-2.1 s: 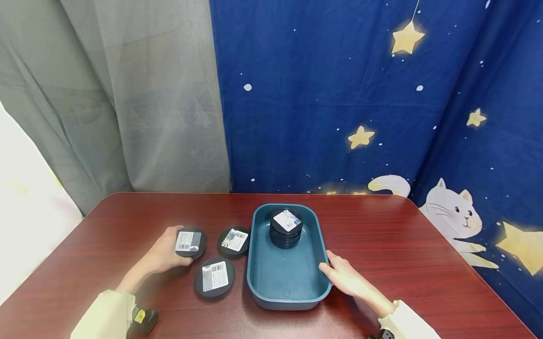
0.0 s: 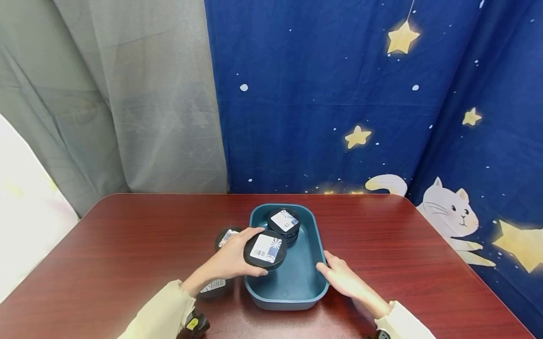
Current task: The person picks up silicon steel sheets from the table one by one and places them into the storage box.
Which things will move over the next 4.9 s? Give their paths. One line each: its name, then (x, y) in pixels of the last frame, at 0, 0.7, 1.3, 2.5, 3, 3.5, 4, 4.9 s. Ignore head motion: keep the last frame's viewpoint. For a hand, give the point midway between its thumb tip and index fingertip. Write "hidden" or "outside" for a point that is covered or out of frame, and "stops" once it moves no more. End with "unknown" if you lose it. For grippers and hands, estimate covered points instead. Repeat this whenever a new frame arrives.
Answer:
black round sheet with white label: (266, 250) (283, 258) (289, 270) (285, 275) stops
left hand: (261, 250) (277, 259) (282, 272) (280, 275) (275, 255) (246, 237) (219, 243) (208, 275)

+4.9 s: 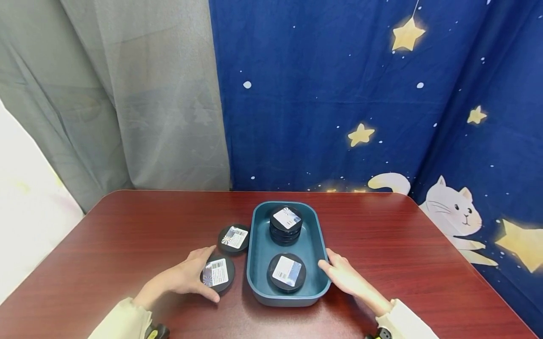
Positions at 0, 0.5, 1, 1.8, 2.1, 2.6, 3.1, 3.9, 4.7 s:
black round sheet with white label: (216, 274) (216, 274) (211, 268) (214, 253) (220, 245) (238, 240) (261, 243) (283, 261) (288, 270)
left hand: (211, 271) (210, 279) (205, 272) (210, 254) (218, 247) (235, 241) (258, 243) (279, 262) (283, 275)

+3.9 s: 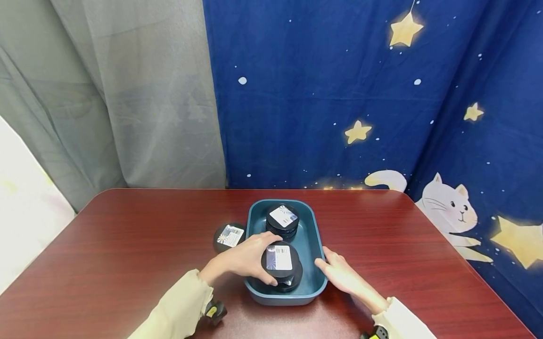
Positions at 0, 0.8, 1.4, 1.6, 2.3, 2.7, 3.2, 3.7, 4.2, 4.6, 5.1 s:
black round sheet with white label: (279, 260) (285, 270) stops
left hand: (275, 262) (280, 274) (278, 272) (279, 270) (283, 267) (271, 245) (234, 221) (221, 231) (225, 240) stops

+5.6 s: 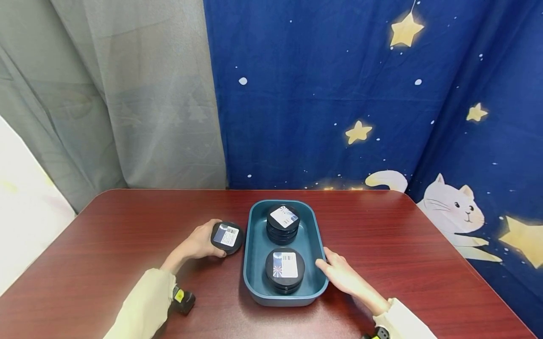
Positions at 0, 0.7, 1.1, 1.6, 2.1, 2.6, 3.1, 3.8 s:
black round sheet with white label: (227, 236) (225, 228) (226, 222) (241, 226) (255, 233) (267, 244) (276, 255) (282, 262)
left hand: (217, 239) (217, 230) (221, 226) (234, 228) (249, 235) (262, 245) (271, 255) (274, 262)

